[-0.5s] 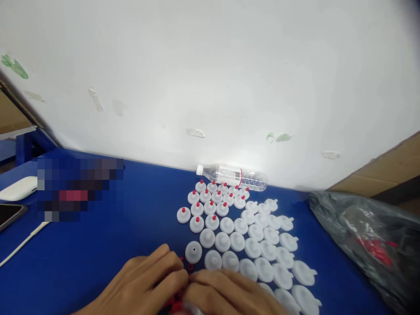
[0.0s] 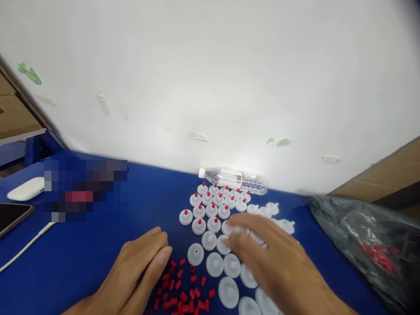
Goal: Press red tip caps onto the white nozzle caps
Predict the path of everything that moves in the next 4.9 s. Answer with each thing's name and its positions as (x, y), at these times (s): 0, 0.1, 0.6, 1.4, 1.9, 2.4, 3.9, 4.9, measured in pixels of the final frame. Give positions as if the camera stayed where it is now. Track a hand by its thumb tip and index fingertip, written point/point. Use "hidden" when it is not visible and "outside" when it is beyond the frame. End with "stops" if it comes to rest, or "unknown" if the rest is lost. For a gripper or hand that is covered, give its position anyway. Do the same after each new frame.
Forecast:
white nozzle cap: (236, 231) (239, 215) (236, 214) stops
white nozzle cap: (241, 206) (242, 205) (242, 205) (242, 203) (244, 209) (246, 215) (241, 204) (241, 204)
white nozzle cap: (245, 197) (245, 197) (245, 197) (245, 197) (245, 197) (245, 197) (247, 198) (195, 303)
right hand: (236, 244)/(224, 243) (244, 219)/(235, 215) (241, 214)/(232, 214) (246, 210)/(237, 203) unknown

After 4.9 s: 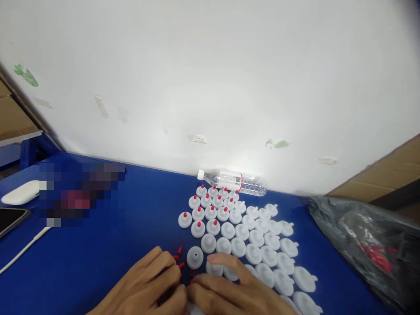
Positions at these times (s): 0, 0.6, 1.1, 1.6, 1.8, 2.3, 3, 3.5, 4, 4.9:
white nozzle cap: (196, 309) (249, 200) stops
white nozzle cap: (234, 196) (234, 196) (234, 196) (236, 204) (232, 236) (193, 252) (235, 197) hidden hidden hidden
white nozzle cap: (230, 204) (230, 204) (230, 204) hidden hidden hidden hidden (230, 204) (215, 242) (244, 197)
red tip cap: (237, 192) (237, 192) (237, 192) (237, 196) (223, 221) hidden hidden hidden hidden hidden
red tip cap: (232, 199) (232, 199) (232, 199) hidden hidden hidden hidden hidden (202, 227) hidden
left hand: (177, 282)/(172, 308) (179, 245)/(182, 252) (178, 247)/(188, 247) (171, 247)/(188, 247) (166, 253)/(181, 242) unknown
right hand: (203, 306)/(193, 307) (259, 205)/(247, 197) (256, 203)/(250, 206) (239, 218)/(232, 204) (226, 240)/(223, 236) (200, 268)/(190, 273) (243, 205)/(228, 204) (237, 201)/(233, 199) (209, 245)/(204, 242) (246, 201)/(237, 193)

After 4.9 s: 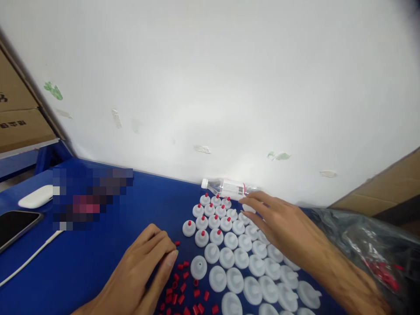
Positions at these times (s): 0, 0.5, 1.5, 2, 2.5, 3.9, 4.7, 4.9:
white nozzle cap: (248, 207) (232, 214) stops
white nozzle cap: (226, 224) (226, 224) (219, 253) (223, 245) (227, 238) (227, 223) stops
white nozzle cap: (217, 236) (217, 236) (217, 236) (217, 236) (217, 236) (204, 274) (195, 306) (226, 244)
left hand: (168, 250)/(171, 274) (176, 250)/(184, 260) (181, 270)/(193, 261) unknown
right hand: (250, 211)/(241, 204) (251, 212)/(243, 213) (218, 260)/(210, 247) outside/(191, 308) (224, 245)/(215, 241) (200, 278)/(191, 266) (196, 284)/(198, 296) (222, 251)/(219, 249)

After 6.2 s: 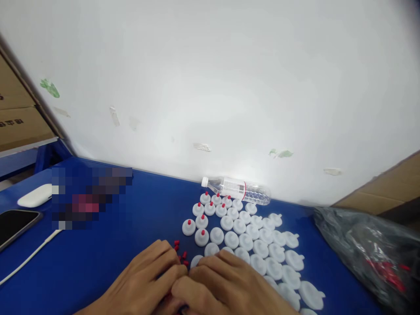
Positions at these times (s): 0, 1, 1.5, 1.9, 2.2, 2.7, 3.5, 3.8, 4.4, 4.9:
white nozzle cap: (186, 311) (215, 221) stops
white nozzle cap: (221, 210) (225, 217) (227, 220) (189, 290) (230, 221) (221, 211) stops
white nozzle cap: (227, 201) (227, 201) (227, 201) (227, 201) (227, 201) (227, 201) (228, 203) (211, 248) (199, 240) (229, 201)
red tip cap: (223, 206) (226, 206) (227, 206) (185, 262) hidden hidden hidden hidden hidden hidden
red tip cap: (229, 197) (229, 197) (229, 197) (229, 197) (229, 197) (229, 197) (211, 229) (201, 248) hidden hidden
left hand: (179, 281)/(185, 285) (176, 250)/(185, 254) (170, 252)/(187, 249) (174, 278)/(177, 288) (165, 261)/(171, 281) (174, 254)/(189, 256) (170, 258)/(190, 255) (174, 266)/(185, 256) (145, 266)/(163, 244) (173, 253)/(187, 255)
right hand: (192, 287)/(180, 288) (226, 226)/(213, 216) (222, 230)/(221, 220) (200, 296)/(188, 287) (230, 224)/(220, 212) (227, 224)/(217, 210) (231, 210)/(226, 199) (208, 254)/(203, 258) (199, 243)/(194, 250) (231, 201)/(224, 204)

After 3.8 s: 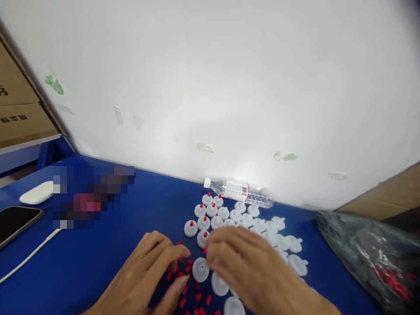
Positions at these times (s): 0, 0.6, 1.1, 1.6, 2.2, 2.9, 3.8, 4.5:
white nozzle cap: (215, 251) (204, 242) (233, 202) (230, 203) stops
white nozzle cap: (203, 223) (203, 223) (203, 223) (203, 223) (208, 227) (203, 222) (203, 222) (207, 244)
white nozzle cap: (203, 239) (203, 239) (203, 239) (203, 239) (203, 239) (191, 268) (202, 240) (202, 243)
red tip cap: (205, 218) (205, 218) (205, 218) (205, 218) (205, 218) (205, 218) (205, 218) (202, 234)
red tip cap: (205, 234) (205, 234) (205, 234) (205, 234) (205, 234) (180, 261) hidden hidden
left hand: (178, 268)/(189, 258) (149, 267)/(166, 246) (177, 255)/(191, 257) (177, 253)/(196, 252) (178, 252)/(194, 247) (175, 260)/(175, 278) (176, 242)/(189, 237) (178, 253)/(184, 257)
right hand: (212, 258)/(208, 261) (204, 246)/(199, 253) (235, 203)/(228, 206) (239, 209)/(234, 216) (207, 234)/(204, 235) (185, 262)/(182, 263) (202, 243)/(202, 241) (203, 247)/(203, 245)

